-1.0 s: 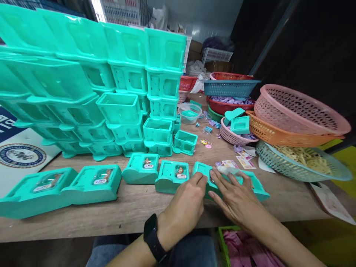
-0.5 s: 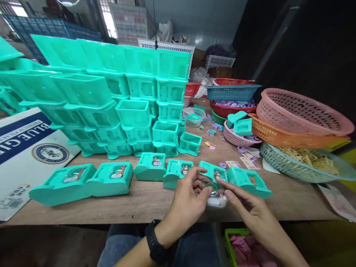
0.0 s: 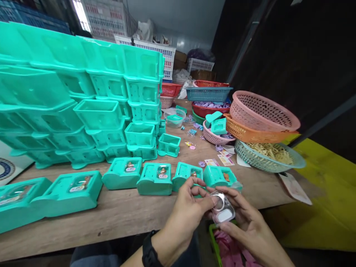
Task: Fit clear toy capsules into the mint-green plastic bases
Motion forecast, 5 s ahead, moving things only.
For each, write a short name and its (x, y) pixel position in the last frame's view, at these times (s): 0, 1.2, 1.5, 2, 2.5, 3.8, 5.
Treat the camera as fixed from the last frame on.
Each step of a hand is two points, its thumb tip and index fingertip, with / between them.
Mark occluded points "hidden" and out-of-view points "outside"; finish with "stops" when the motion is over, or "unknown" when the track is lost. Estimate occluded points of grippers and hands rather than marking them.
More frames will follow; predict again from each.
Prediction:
mint-green plastic base: (17, 204) (17, 204) (17, 204) (17, 204) (17, 204) (17, 204) (5, 211)
clear plastic sticker sheet: (222, 209) (238, 174) (236, 172) (235, 171) (235, 171) hidden hidden
left hand: (224, 197)/(205, 186) (219, 194)/(230, 184) (218, 195)/(230, 184) (216, 198)/(228, 186) (218, 197)/(228, 184) (214, 202)/(225, 183) (70, 181)/(73, 162)
right hand: (217, 221)/(214, 191) (238, 180)/(232, 163) (237, 180)/(229, 163) (236, 178)/(227, 163) (234, 177)/(225, 164) (219, 171)/(217, 169) unknown

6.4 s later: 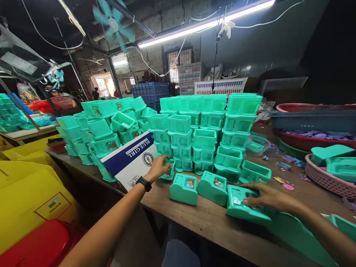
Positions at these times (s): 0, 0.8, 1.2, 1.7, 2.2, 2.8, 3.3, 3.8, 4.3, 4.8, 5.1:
mint-green plastic base: (184, 188) (182, 187) (185, 182) (178, 184) stops
mint-green plastic base: (213, 188) (208, 189) (205, 190) (205, 189) (205, 189) (205, 189) (209, 188) (210, 193) (218, 205) (217, 204) (215, 200)
mint-green plastic base: hidden (244, 217) (244, 217) (248, 217) (246, 206) (245, 202) (242, 199) (242, 199) (242, 199) (242, 199) (247, 198)
mint-green plastic base: (298, 237) (298, 237) (298, 237) (300, 231) (292, 235) (292, 235) (292, 235) (292, 235) (281, 234) outside outside
mint-green plastic base: (343, 227) (343, 227) (343, 227) (343, 227) outside (353, 242) (294, 206) (290, 204) (297, 210) stops
clear plastic sticker sheet: hidden hidden (230, 181) (335, 211) outside outside outside (328, 204) (315, 210) hidden hidden
left hand: (173, 165)/(170, 162) (181, 182)/(182, 181) (187, 183)/(189, 179) (247, 213)/(248, 208) (248, 214)/(249, 213) (237, 201)/(244, 197) (209, 195)/(207, 192) (223, 193)/(218, 186) (223, 191)/(223, 186) (219, 192)/(217, 186) (239, 201)/(239, 195)

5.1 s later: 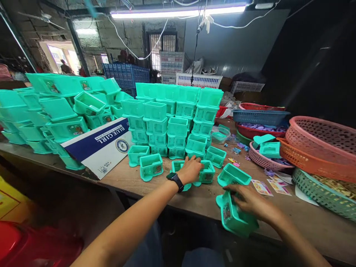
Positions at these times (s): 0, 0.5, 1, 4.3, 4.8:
mint-green plastic base: (180, 175) (180, 175) (188, 179) outside outside
mint-green plastic base: (205, 172) (204, 171) (204, 170) outside outside
mint-green plastic base: (237, 215) (222, 198) (222, 194) hidden hidden
left hand: (199, 175)/(200, 171) (197, 164)/(198, 160) (193, 165)/(189, 160) outside unknown
right hand: (231, 195)/(221, 190) (230, 187)/(228, 190) (241, 180)/(241, 174) unknown

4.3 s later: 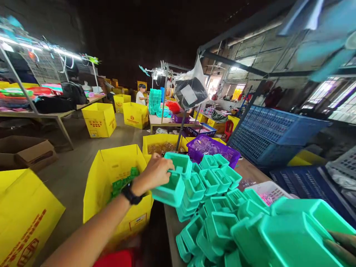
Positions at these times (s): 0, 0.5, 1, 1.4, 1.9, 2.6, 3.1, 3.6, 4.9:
mint-green plastic base: (169, 189) (180, 176) (187, 168) (187, 166) (184, 162) (188, 163) (188, 163) hidden hidden
mint-green plastic base: (179, 165) (191, 165) (199, 165) (199, 165) (200, 165) (199, 165) (199, 165) hidden hidden
mint-green plastic base: hidden hidden (267, 212) (233, 177) (221, 174) (225, 175) (224, 170) (224, 170) hidden
mint-green plastic base: hidden hidden (277, 191) (245, 169) (232, 166) (235, 166) (235, 165) (235, 165) hidden
clear plastic sticker sheet: hidden hidden (318, 190) (264, 161) (249, 162) (259, 167) outside hidden hidden

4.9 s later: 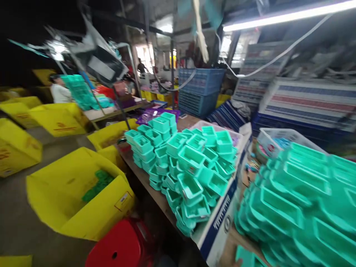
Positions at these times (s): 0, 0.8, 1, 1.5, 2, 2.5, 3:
mint-green plastic base: (249, 258) (189, 162) (181, 148) (156, 139) (160, 143) (158, 145) (158, 146)
mint-green plastic base: hidden hidden (176, 128) (150, 125) (155, 127) stops

